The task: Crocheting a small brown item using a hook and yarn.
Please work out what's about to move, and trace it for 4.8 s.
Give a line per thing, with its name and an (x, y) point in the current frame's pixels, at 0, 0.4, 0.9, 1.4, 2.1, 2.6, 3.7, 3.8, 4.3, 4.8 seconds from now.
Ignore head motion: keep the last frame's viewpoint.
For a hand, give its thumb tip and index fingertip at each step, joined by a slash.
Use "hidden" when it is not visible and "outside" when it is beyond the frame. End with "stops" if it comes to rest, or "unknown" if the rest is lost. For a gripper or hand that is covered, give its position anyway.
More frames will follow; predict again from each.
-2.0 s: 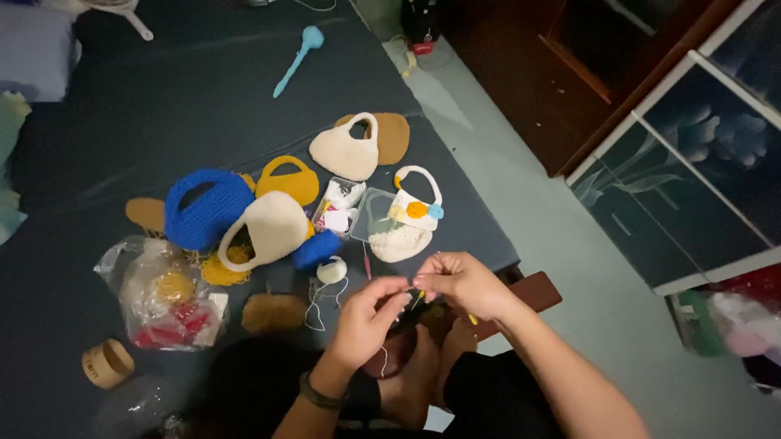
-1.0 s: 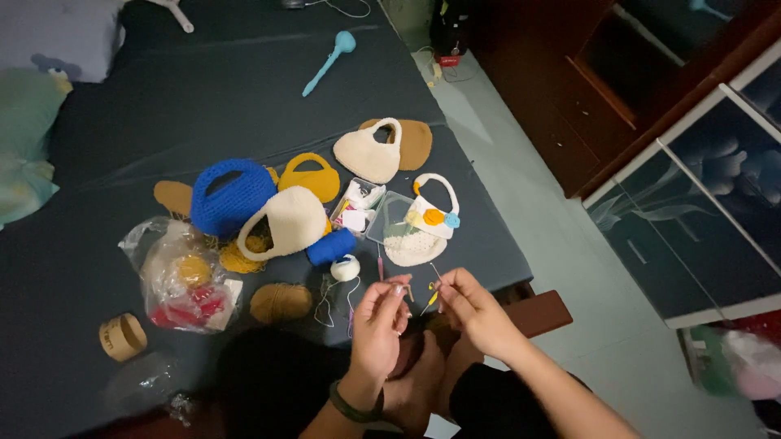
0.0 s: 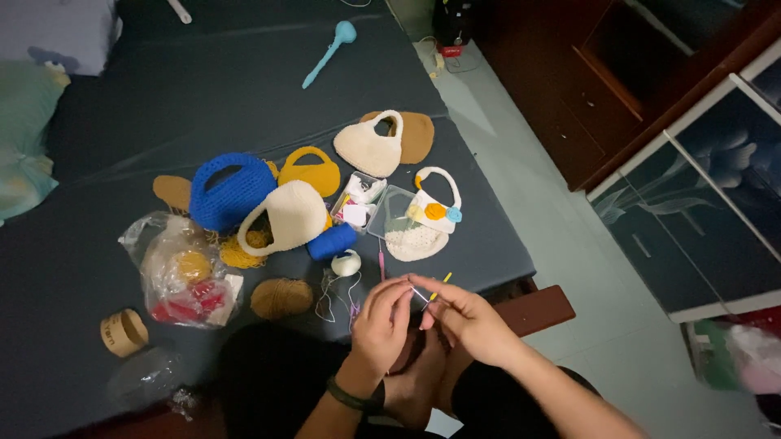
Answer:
metal crochet hook with yellow handle: (426, 300) (439, 286) (431, 296) (430, 301) (430, 301) (429, 297) (433, 288) (430, 285) (429, 296) (427, 295)
left hand: (410, 298)/(407, 284) (409, 302)/(405, 290) (406, 303)/(408, 273) (410, 298)/(412, 286) (411, 296)/(411, 292) (406, 296)/(406, 285) (397, 302)/(406, 279) (396, 302)/(403, 266) (416, 295)/(422, 281) (404, 287)/(409, 274)
right hand: (442, 315)/(413, 281) (450, 294)/(429, 274) (451, 310)/(422, 289) (445, 309)/(417, 294) (441, 306)/(417, 288) (442, 307)/(419, 279) (449, 296)/(424, 279) (448, 300)/(420, 277) (442, 306)/(420, 289) (440, 304)/(421, 277)

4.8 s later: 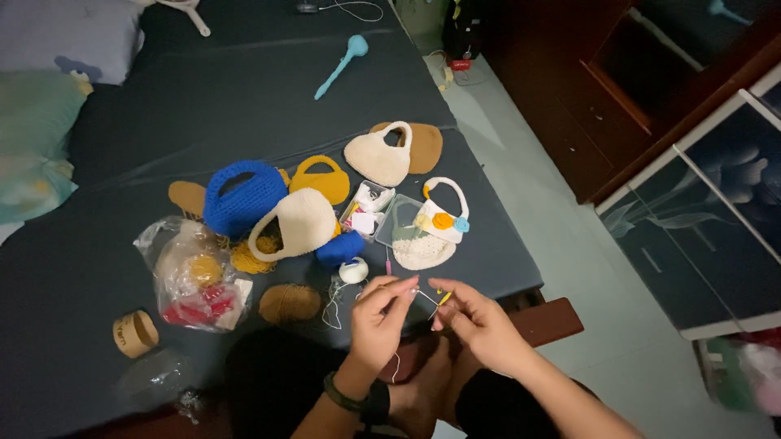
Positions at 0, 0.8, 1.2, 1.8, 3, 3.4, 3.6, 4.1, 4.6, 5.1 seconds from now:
metal crochet hook with yellow handle: (434, 304) (438, 306) (435, 308) (444, 332) (446, 306) (446, 300) (448, 298) (449, 295) (444, 299) (442, 306)
small brown crochet piece with yarn strand: (414, 290) (420, 300) (421, 302) (427, 331) (434, 302) (437, 303) (439, 300) (438, 297) (429, 298) (429, 302)
left hand: (412, 295)/(417, 282) (415, 300)/(424, 279) (420, 310)/(432, 285) (423, 345)/(420, 347) (431, 315)/(438, 311) (434, 319)/(441, 318) (435, 322)/(441, 322) (433, 317)/(443, 304) (424, 309)/(435, 289) (428, 317)/(428, 272)
right hand: (447, 312)/(428, 286) (447, 311)/(427, 292) (446, 316)/(425, 301) (462, 337)/(451, 336) (458, 313)/(435, 297) (461, 306)/(441, 293) (462, 300)/(442, 290) (463, 299)/(443, 287) (458, 309)/(438, 295) (452, 314)/(433, 297)

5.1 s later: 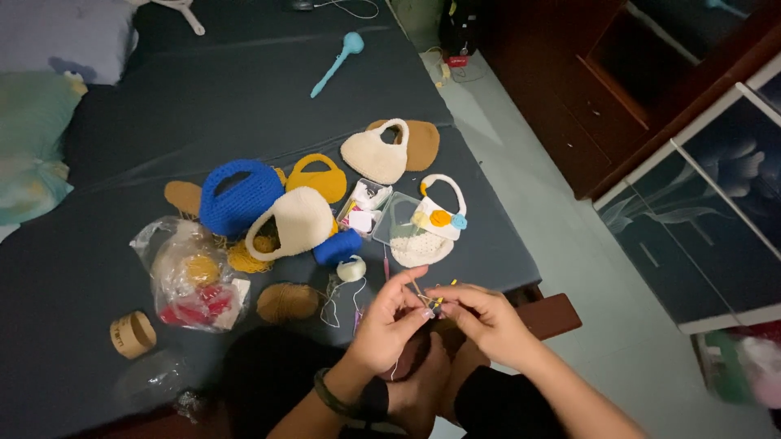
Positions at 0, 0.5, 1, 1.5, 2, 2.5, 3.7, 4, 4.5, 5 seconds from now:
metal crochet hook with yellow handle: (439, 304) (437, 310) (439, 304) (435, 305) (429, 292) (432, 299) (435, 303) (437, 304) (436, 306) (432, 294)
left hand: (426, 315)/(425, 269) (429, 321)/(405, 251) (426, 340)/(430, 334) (420, 309)/(425, 294) (426, 305)/(419, 263) (415, 304)/(410, 261) (416, 304)/(418, 273) (421, 309)/(426, 276) (419, 309)/(418, 308) (426, 308)/(423, 264)

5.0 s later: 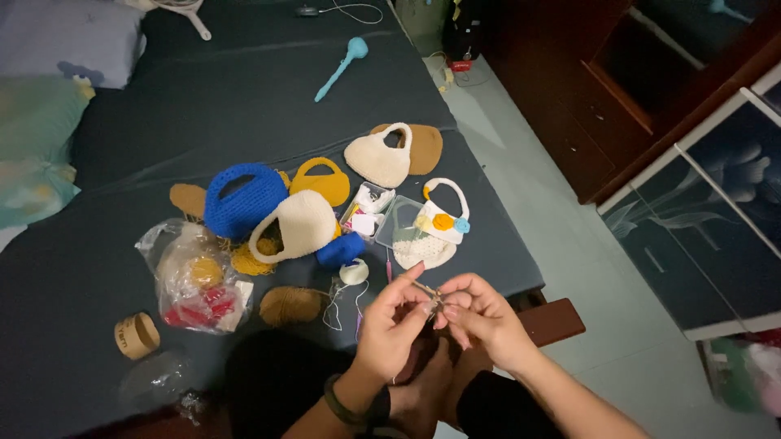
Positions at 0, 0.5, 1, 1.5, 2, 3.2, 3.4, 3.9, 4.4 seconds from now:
small brown crochet piece with yarn strand: (434, 299) (422, 294) (420, 296) (421, 299) (423, 300) (425, 300) (421, 301) (424, 303) (417, 299)
left hand: (428, 311)/(426, 267) (416, 308)/(414, 265) (411, 305)/(415, 264) (421, 317)/(427, 271) (422, 313)/(422, 299) (422, 316)/(420, 269) (418, 314)/(417, 269) (423, 315)/(423, 311) (424, 308)/(422, 297)
right hand: (450, 310)/(443, 294) (449, 311)/(441, 302) (451, 316)/(435, 294) (453, 313)/(430, 298) (450, 314)/(429, 300) (447, 318)/(442, 301) (448, 319)/(442, 302) (451, 314)/(429, 296) (444, 314)/(425, 297)

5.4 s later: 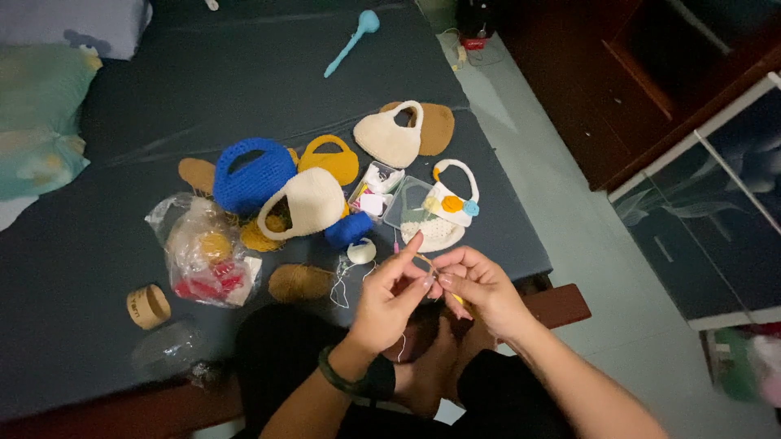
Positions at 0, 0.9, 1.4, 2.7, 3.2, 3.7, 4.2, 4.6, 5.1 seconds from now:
small brown crochet piece with yarn strand: (432, 270) (414, 273) (421, 271) (417, 278) (414, 280) (418, 275) (415, 272) (417, 283) (425, 279)
left hand: (428, 286)/(420, 237) (414, 288)/(413, 246) (423, 290)/(425, 279) (415, 297)/(415, 257) (414, 291)/(412, 257) (423, 299)/(420, 284) (421, 291)/(416, 247) (422, 291)/(420, 252) (420, 284)/(418, 245)
right hand: (444, 278)/(436, 261) (442, 287)/(437, 279) (449, 285)/(430, 266) (443, 293)/(437, 272) (445, 292)/(433, 274) (450, 287)/(430, 270) (444, 288)/(426, 271) (438, 292)/(423, 279) (436, 283)/(426, 269)

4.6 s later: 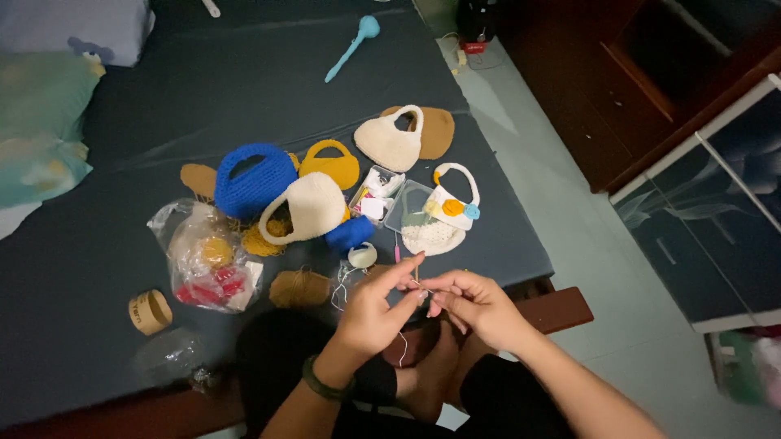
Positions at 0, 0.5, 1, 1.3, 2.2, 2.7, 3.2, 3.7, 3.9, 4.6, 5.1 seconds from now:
left hand: (425, 298)/(422, 259) (423, 290)/(421, 251) (416, 295)/(413, 255) (411, 295)/(413, 258) (419, 313)/(429, 266) (421, 300)/(426, 266) (417, 302)/(419, 266) (413, 304)/(419, 272) (408, 296)/(418, 271) (415, 307)/(421, 284) (419, 300)/(412, 245)

